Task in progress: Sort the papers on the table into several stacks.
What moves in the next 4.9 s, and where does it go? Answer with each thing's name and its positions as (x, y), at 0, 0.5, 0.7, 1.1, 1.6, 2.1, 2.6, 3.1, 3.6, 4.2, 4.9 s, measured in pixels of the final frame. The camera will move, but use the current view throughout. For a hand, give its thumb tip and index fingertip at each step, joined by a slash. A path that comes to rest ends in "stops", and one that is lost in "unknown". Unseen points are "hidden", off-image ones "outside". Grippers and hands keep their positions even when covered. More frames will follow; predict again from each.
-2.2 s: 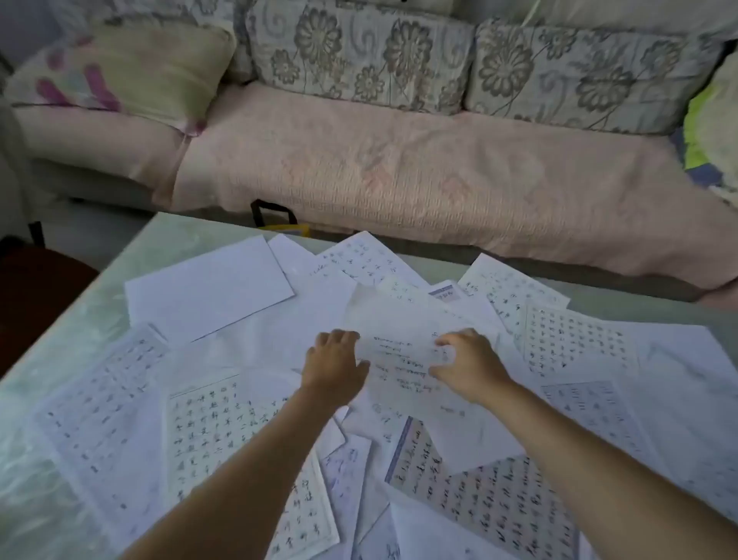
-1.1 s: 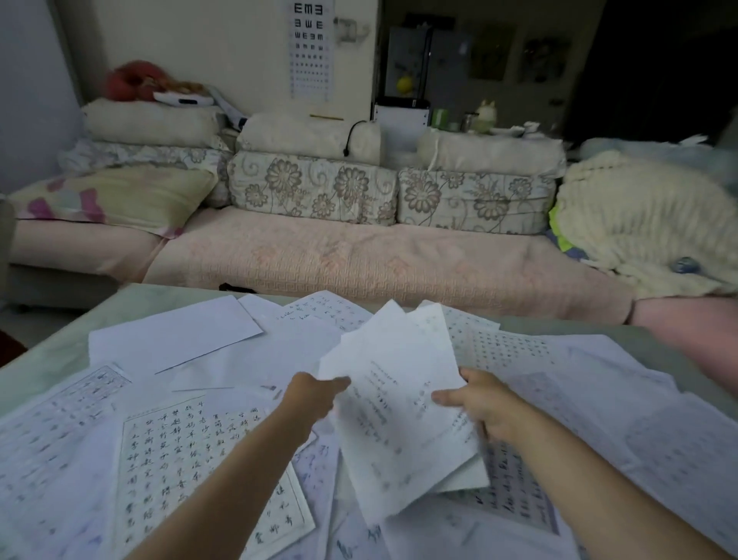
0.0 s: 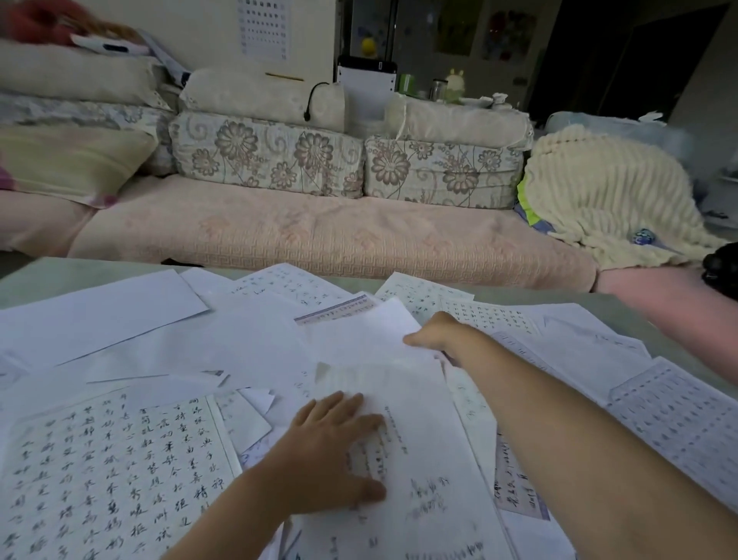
white sheets with handwritten notes: (404, 468) (403, 477) (403, 477) (403, 477) outside (382, 316) (329, 282) hidden hidden hidden hidden
blank white sheet: (369, 335) (400, 271) (398, 229) (393, 422) (400, 469) (420, 462) (461, 373) (469, 383) (552, 487) outside (630, 532)
left hand: (387, 494)/(383, 405) (387, 428)/(366, 360) (338, 344)/(276, 291) (349, 410)/(327, 400) (381, 466)/(347, 410) (364, 395)/(319, 377) (385, 309)/(338, 291) (409, 370)/(389, 347) (468, 425)/(466, 403) (538, 486)/(491, 425) (370, 440)/(360, 396)
right hand: (402, 342)/(421, 338) (455, 251)/(450, 247) (478, 243)/(473, 232) (451, 405)/(446, 381) (449, 427)/(468, 420) (474, 422)/(468, 388) (540, 376)/(545, 357) (532, 414)/(534, 376) (614, 455)/(595, 419) (564, 495)/(538, 471) (398, 505)/(390, 426)

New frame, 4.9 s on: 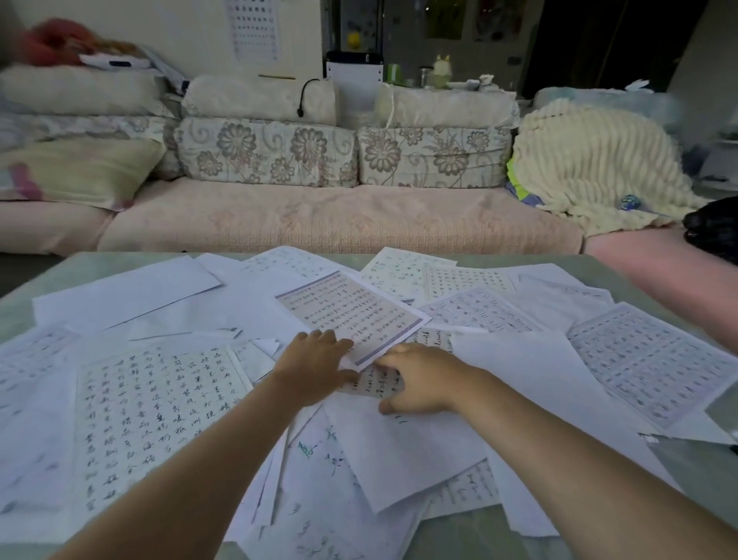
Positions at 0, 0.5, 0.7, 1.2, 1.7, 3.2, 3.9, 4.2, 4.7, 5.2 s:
purple-bordered calligraphy sheet: (349, 314) (341, 315) (346, 322) (334, 336) (327, 358) (222, 394) (178, 427) (245, 437) (249, 391) (175, 432)
purple-bordered calligraphy sheet: (386, 367) (392, 360) (382, 369) (360, 382) (346, 440) (262, 448) (116, 556) outside (196, 548) outside
pale green-bordered character sheet: (156, 416) (156, 416) (156, 416) (156, 416) (156, 416) (124, 410) (79, 362) (98, 383) (117, 455) (73, 402)
left hand: (357, 368)/(350, 338) (347, 360)/(357, 350) (354, 350)/(355, 362) (325, 368)/(340, 368) (253, 357)/(211, 366) (75, 422)/(49, 415) (92, 425)/(84, 422) (90, 414)/(93, 427) (58, 473)/(77, 458) (84, 450)/(78, 427)
right hand: (378, 408)/(374, 357) (404, 406)/(398, 381) (407, 385)/(407, 373) (370, 361)/(381, 349) (344, 396)/(370, 347) (261, 365)/(263, 349) (213, 401)/(240, 397) (274, 412)/(282, 392) (281, 381)/(286, 362) (212, 407)/(223, 384)

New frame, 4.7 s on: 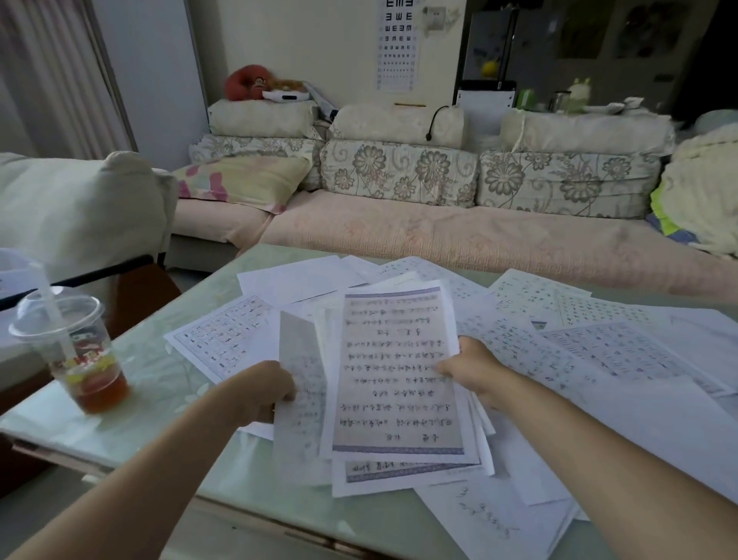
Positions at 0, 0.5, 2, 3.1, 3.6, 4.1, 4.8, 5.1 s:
purple-bordered calligraphy sheet: (398, 373) (344, 391) (541, 324) outside (724, 405) outside outside (607, 402)
purple-bordered calligraphy sheet: (398, 472) (350, 477) hidden hidden hidden hidden hidden hidden
pale green-bordered character sheet: (302, 398) (279, 352) hidden hidden hidden hidden hidden hidden
left hand: (285, 397)/(292, 390) (304, 384)/(296, 368) (481, 306)/(479, 291) (633, 442)/(582, 379) (640, 359)/(579, 336) (719, 335)/(695, 305) (655, 326)/(651, 317) (546, 361)/(535, 355)
right hand: (437, 368)/(439, 354) (382, 377)/(389, 361) (594, 314)/(595, 294) outside outside outside outside (670, 400)/(648, 386)

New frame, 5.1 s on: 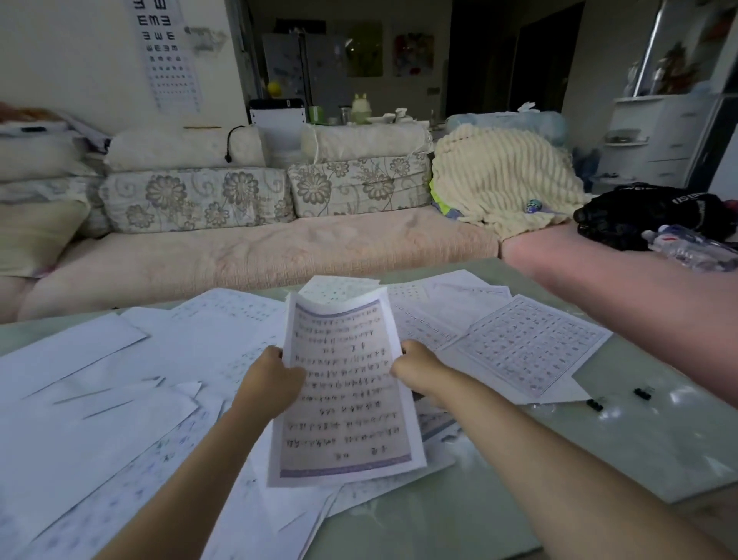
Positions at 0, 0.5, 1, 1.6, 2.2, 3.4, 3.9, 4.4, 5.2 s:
purple-bordered calligraphy sheet: (344, 390) (313, 397) stops
grid practice worksheet: (530, 344) (530, 344) (530, 344) (516, 326) (480, 349) (470, 379) (444, 370) (455, 353) (454, 370)
grid practice worksheet: (421, 326) (421, 326) (421, 326) (421, 326) (441, 310) (495, 273) hidden hidden hidden
white sheet with printed grid: hidden (475, 289) (475, 289) (475, 289) (475, 289) (475, 289) (475, 289) (475, 289) (519, 301)
left hand: (297, 369)/(293, 365) (307, 365)/(298, 345) (487, 366)/(478, 336) (482, 350)/(485, 359) (444, 348)/(427, 345) (440, 330)/(438, 331) (405, 345)/(400, 337) (413, 330)/(406, 320) (413, 352)/(401, 339)
right hand: (395, 366)/(384, 360) (389, 363)/(394, 347) (493, 377)/(507, 357) (551, 320)/(544, 330) (501, 363)/(499, 342) (524, 322)/(524, 335) (487, 358)/(485, 356) (501, 326)/(508, 327) (513, 347)/(509, 353)

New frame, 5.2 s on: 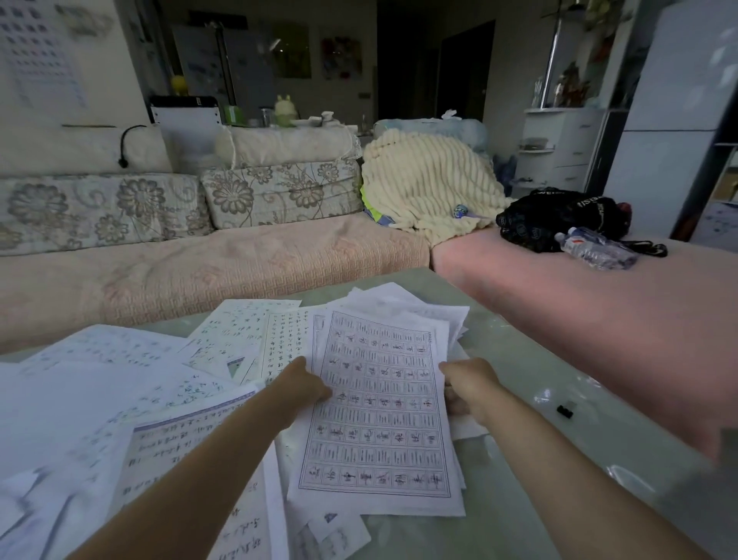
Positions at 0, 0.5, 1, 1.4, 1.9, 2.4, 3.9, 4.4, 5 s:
grid practice worksheet: (378, 406) (345, 376) (402, 408) (411, 402) (404, 407) (417, 422) (386, 344) (381, 326) (378, 332)
white sheet with printed grid: (444, 321) (431, 358) hidden hidden hidden hidden hidden hidden hidden
left hand: (331, 392)/(317, 376) (291, 377)/(283, 369) (366, 389)/(357, 381) (336, 387)/(318, 379) (352, 386)/(339, 371) (338, 408)/(337, 370) (340, 306)/(320, 288) (334, 295)/(322, 281) (320, 330)/(322, 314)
right hand: (441, 374)/(437, 380) (438, 392)/(432, 383) (436, 386)/(441, 384) (452, 388)/(450, 381) (443, 404)/(445, 383) (460, 398)/(449, 385) (441, 329)/(440, 300) (444, 317)/(441, 287) (443, 328)/(431, 298)

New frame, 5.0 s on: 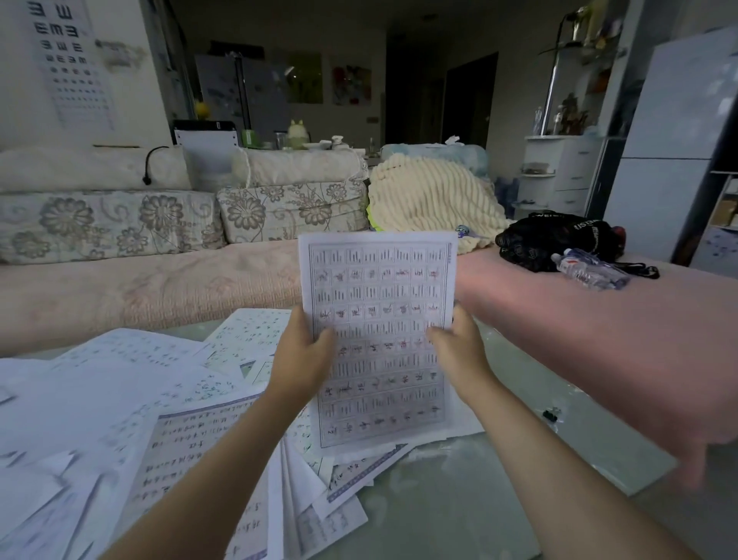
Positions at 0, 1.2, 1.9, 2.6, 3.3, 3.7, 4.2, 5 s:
grid practice worksheet: (378, 341) (231, 488) (181, 460) stops
blank off-white sheet: (459, 418) (459, 418) (459, 418) (373, 370) (347, 345) (358, 347) (356, 348) (408, 416)
blank white sheet: (397, 320) (397, 320) (397, 320) (397, 320) (397, 320) (402, 318) (405, 330) (371, 325)
left hand: (327, 330)/(329, 317) (149, 457)/(129, 430) (406, 443)/(394, 393) (333, 383)/(341, 385) (306, 347)/(308, 344) (315, 347)/(300, 346) (316, 346)/(318, 344) (306, 388)/(305, 383)
right hand: (435, 333)/(425, 307) (276, 436)/(270, 432) (401, 443)/(418, 374) (427, 400)/(398, 390) (411, 341)/(416, 332) (402, 341)/(438, 315) (412, 347)/(413, 342) (438, 390)/(440, 388)

